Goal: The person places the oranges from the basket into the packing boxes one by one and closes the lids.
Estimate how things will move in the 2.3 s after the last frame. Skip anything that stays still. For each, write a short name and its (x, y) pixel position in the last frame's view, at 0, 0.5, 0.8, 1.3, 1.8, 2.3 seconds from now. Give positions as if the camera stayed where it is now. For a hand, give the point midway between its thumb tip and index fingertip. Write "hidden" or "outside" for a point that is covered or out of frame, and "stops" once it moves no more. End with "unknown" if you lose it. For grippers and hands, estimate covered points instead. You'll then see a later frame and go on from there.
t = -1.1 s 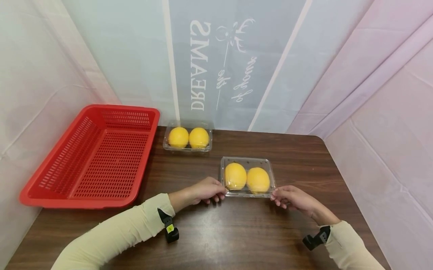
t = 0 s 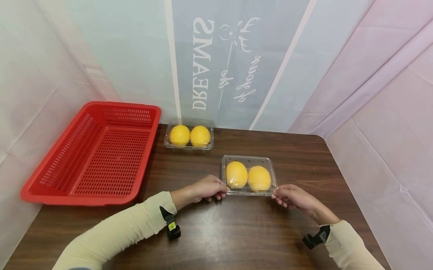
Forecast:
clear plastic clamshell box with two oranges: (249, 175) (247, 170) (246, 163) (244, 152) (242, 144) (240, 140)
left hand: (230, 196) (229, 187) (230, 180) (229, 166) (228, 155) (227, 151)
right hand: (279, 198) (276, 190) (274, 183) (270, 169) (266, 158) (264, 152)

